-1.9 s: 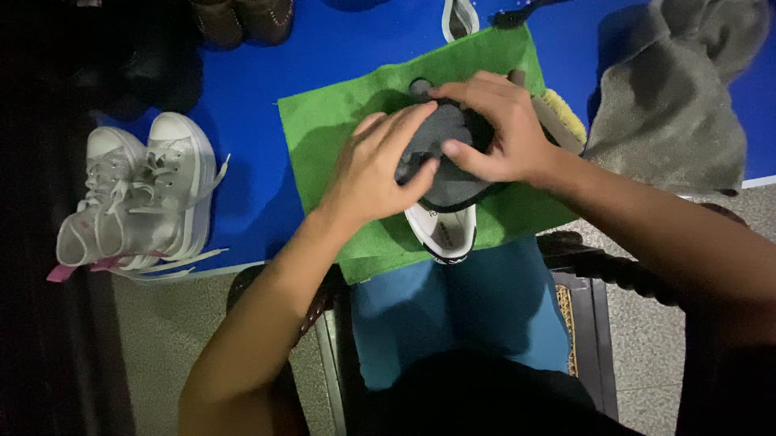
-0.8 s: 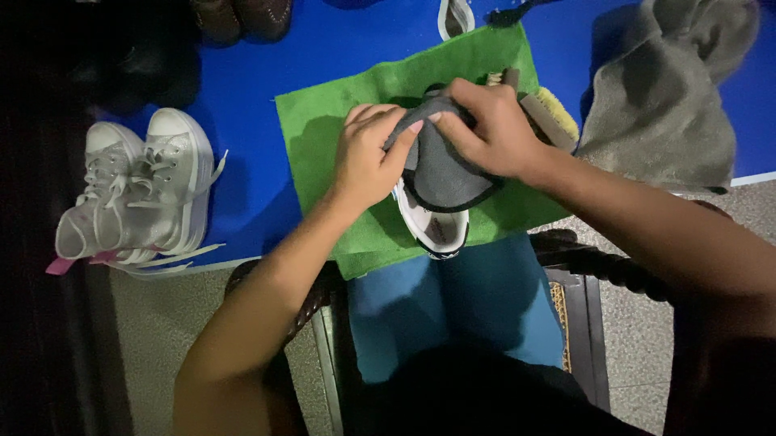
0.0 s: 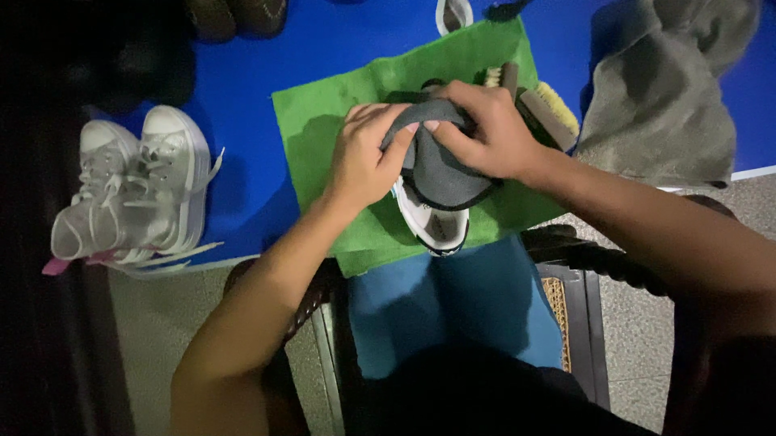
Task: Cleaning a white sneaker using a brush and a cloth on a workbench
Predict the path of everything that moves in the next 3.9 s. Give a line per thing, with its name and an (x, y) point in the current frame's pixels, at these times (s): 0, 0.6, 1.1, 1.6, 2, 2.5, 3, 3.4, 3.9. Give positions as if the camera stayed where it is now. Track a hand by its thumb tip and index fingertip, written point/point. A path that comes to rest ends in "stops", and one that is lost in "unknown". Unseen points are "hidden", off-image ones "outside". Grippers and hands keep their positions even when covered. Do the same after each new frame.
gray and yellow cloth: (441, 153) (441, 152) (442, 154) (438, 153) (437, 153) (440, 147) (484, 81) (495, 64) (423, 109)
white low-top sneaker: (435, 214) (435, 212) (435, 215) (434, 215) (435, 215) (432, 213) (430, 184) (427, 178) (434, 189)
left hand: (412, 126)/(415, 115) (405, 127)/(415, 115) (409, 132)/(414, 115) (409, 137)/(413, 119) (408, 135)/(416, 113) (395, 124)/(405, 113) (411, 153)/(399, 84) (390, 107)/(384, 109) (378, 107)/(383, 99)
right hand: (430, 126)/(429, 110) (432, 126)/(433, 116) (423, 128)/(420, 109) (429, 134)/(418, 109) (435, 130)/(428, 114) (427, 130)/(444, 130) outside/(581, 16) (593, 48)/(580, 9) (443, 95)/(439, 67)

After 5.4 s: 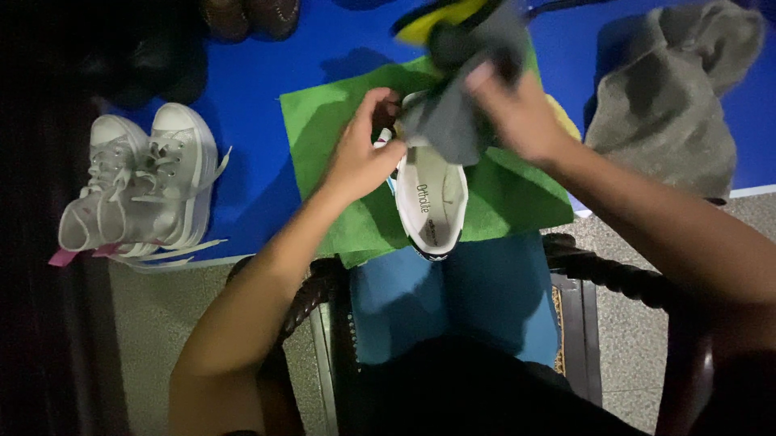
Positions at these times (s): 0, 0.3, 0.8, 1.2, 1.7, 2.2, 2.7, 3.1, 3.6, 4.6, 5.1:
gray and yellow cloth: (458, 79) (432, 116) (431, 117) (430, 114) (432, 111) (429, 103) (484, 61) (402, 87) (499, 54) (512, 58) (429, 157)
left hand: (401, 141)/(398, 103) (402, 143)/(375, 68) (399, 109)/(403, 91) (413, 125)/(412, 87) (414, 118)/(414, 99) (397, 84)/(401, 101) (349, 68)/(386, 62) (353, 90)/(369, 98) (428, 146)/(406, 94) (388, 127)/(361, 69) (386, 184)/(377, 122)
right hand: (481, 77)/(479, 47) (444, 119)/(436, 104) (430, 143)/(436, 60) (460, 130)/(434, 87) (454, 114)/(468, 105) (453, 118)/(447, 72) (502, 89)/(503, 31) (433, 133)/(429, 102) (523, 33)/(511, 36) (563, 28)/(526, 14) (480, 172)/(489, 99)

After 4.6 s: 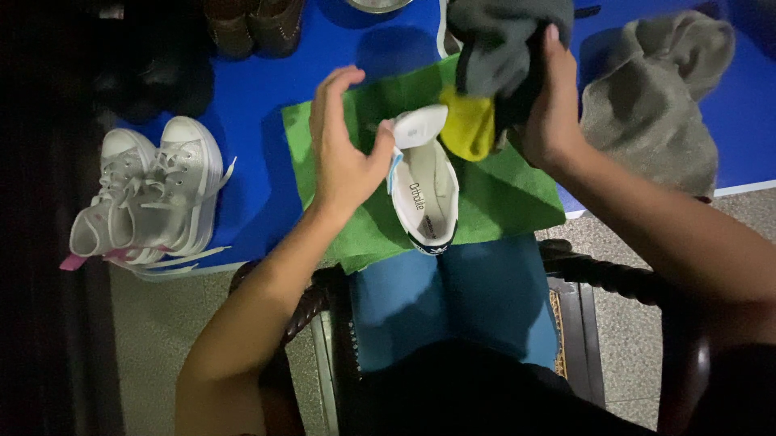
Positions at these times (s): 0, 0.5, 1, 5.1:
gray and yellow cloth: (500, 67) (422, 168) (444, 103) (376, 69)
left hand: (385, 131)/(360, 77) (384, 180)/(375, 123) (377, 127)/(360, 83) (402, 134)/(407, 110)
right hand: (544, 39)/(511, 28) (471, 170)/(478, 102) (488, 79)/(513, 103) unknown

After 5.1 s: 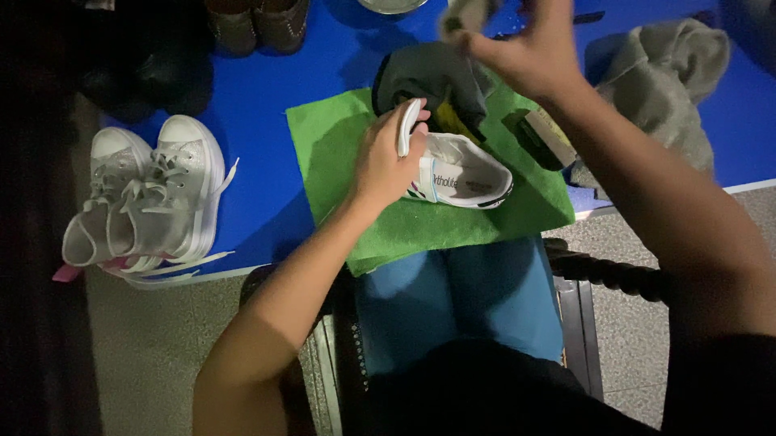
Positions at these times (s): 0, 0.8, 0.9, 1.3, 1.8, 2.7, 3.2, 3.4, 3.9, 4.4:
wooden scrub brush: hidden (434, 126) (440, 105) (434, 131) (432, 126) (440, 96) (427, 108) (433, 93) (434, 89) (430, 97)
left hand: (419, 130)/(425, 105) (432, 155)/(422, 99) (432, 157)/(423, 101) (440, 166)/(425, 104) (434, 156)/(424, 108) (423, 141)/(425, 109) (425, 148)/(420, 103) (425, 141)/(423, 104) (425, 146)/(426, 109) (425, 150)/(422, 104)

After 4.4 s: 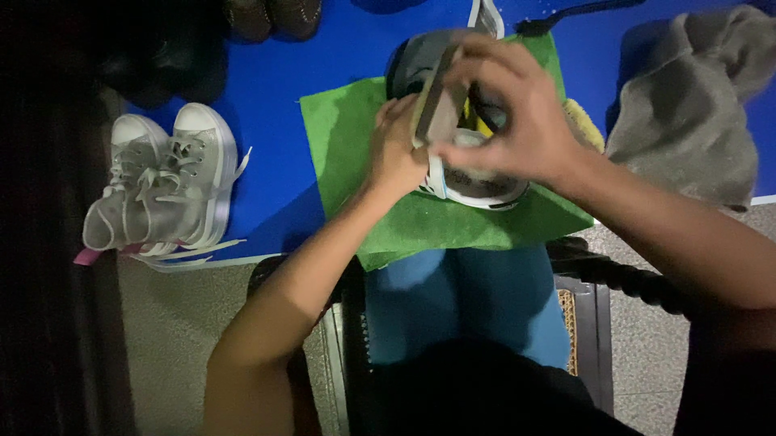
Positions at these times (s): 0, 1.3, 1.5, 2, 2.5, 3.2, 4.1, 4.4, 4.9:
wooden scrub brush: (439, 97) (449, 88) (441, 110) (437, 111) (437, 118) (439, 118) (443, 99) (437, 110) (436, 103)
right hand: (434, 159)/(446, 84) (443, 153)/(487, 86) (440, 165)/(481, 92) (433, 163)/(475, 98) stops

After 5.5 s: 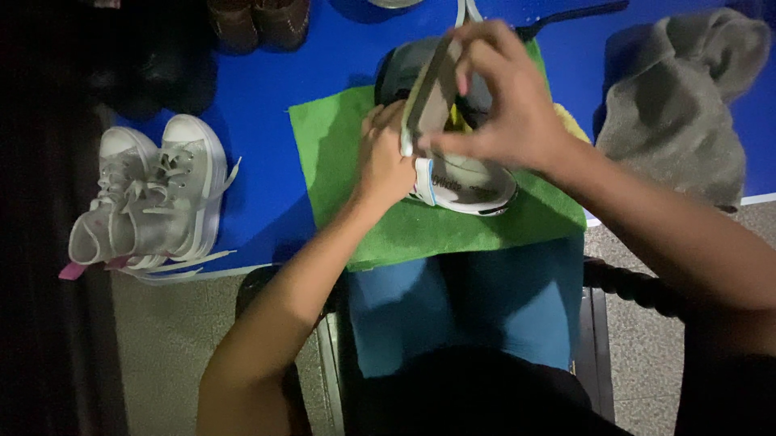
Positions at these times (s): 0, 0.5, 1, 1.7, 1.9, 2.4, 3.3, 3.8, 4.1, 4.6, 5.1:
wooden scrub brush: (432, 90) (429, 102) (425, 119) (426, 114) (433, 96) (428, 98) (426, 96) (426, 91) (421, 111) stops
right hand: (423, 145)/(463, 89) (433, 155)/(462, 94) (438, 159)/(459, 102) (424, 163)/(459, 100) (423, 159)/(461, 99) (420, 162)/(459, 101) (420, 162)/(457, 97) (415, 158)/(457, 102) (421, 158)/(458, 98) (422, 161)/(459, 103) (429, 158)/(457, 105)

